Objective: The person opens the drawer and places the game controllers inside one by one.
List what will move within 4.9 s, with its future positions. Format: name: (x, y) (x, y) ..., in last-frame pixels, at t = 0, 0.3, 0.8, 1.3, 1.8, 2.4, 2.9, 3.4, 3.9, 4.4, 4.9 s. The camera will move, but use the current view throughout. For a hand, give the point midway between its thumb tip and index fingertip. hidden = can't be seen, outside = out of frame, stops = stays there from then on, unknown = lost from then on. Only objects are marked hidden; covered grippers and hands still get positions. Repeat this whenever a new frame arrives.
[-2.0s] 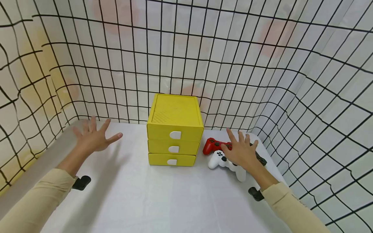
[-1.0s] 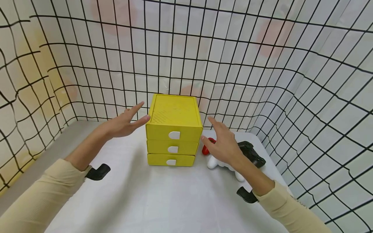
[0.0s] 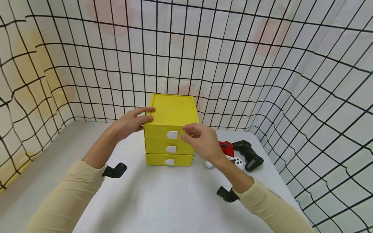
yellow drawer with white handle: (172, 133) (172, 133) (172, 133) (172, 133) (171, 133) (171, 140) (170, 147) (170, 150) stops
right hand: (185, 133) (183, 134) (181, 133) (180, 133) (179, 134) (179, 144) (179, 155) (179, 160) (197, 139) (221, 136) (229, 150)

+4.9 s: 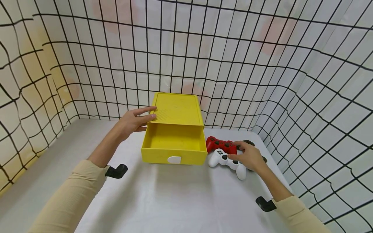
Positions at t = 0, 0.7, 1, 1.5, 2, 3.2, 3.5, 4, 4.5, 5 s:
white game controller: (228, 160) (228, 160) (227, 160) (227, 159) (227, 159) (228, 124) (225, 118) (218, 114) (202, 117) (192, 123)
right hand: (233, 149) (234, 159) (233, 161) (234, 162) (234, 161) (237, 128) (236, 121) (229, 117) (214, 120) (205, 126)

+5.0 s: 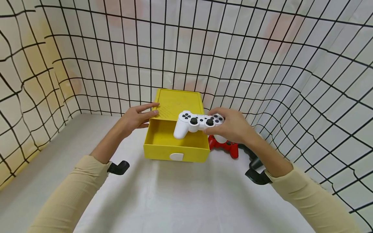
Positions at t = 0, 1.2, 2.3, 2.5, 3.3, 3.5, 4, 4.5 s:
white game controller: (200, 122) (194, 128) (182, 133) (179, 133) (176, 136) stops
right hand: (208, 124) (201, 129) (189, 133) (187, 134) (183, 135) (183, 135) stops

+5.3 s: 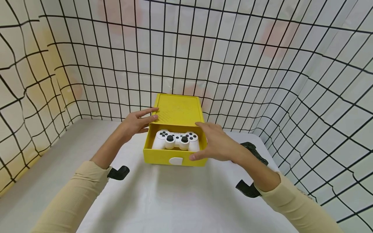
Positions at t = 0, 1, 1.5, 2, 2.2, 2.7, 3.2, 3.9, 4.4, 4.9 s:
yellow drawer with white handle: (175, 152) (177, 152) (176, 150) (177, 141) (177, 139) (177, 135) stops
right hand: (195, 139) (198, 139) (197, 138) (198, 133) (198, 132) (197, 130) (197, 129) (198, 128) (199, 129) (194, 137)

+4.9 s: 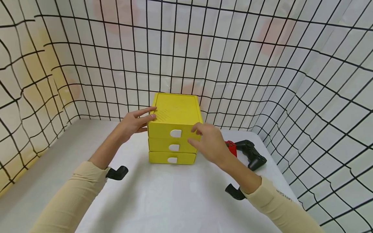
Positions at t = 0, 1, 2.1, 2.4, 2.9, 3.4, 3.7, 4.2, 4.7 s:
yellow drawer with white handle: (174, 146) (174, 146) (173, 150) (173, 152) (173, 159) (172, 162) stops
right hand: (192, 136) (181, 148) (179, 153) (179, 158) (179, 169) (179, 173) (180, 172) (180, 174) (188, 166)

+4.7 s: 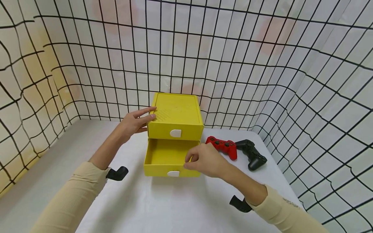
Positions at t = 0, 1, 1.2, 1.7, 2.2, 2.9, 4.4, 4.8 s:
right hand: (188, 165) (225, 139) (227, 139) (229, 142) (227, 142) (226, 144) (229, 142) (230, 139)

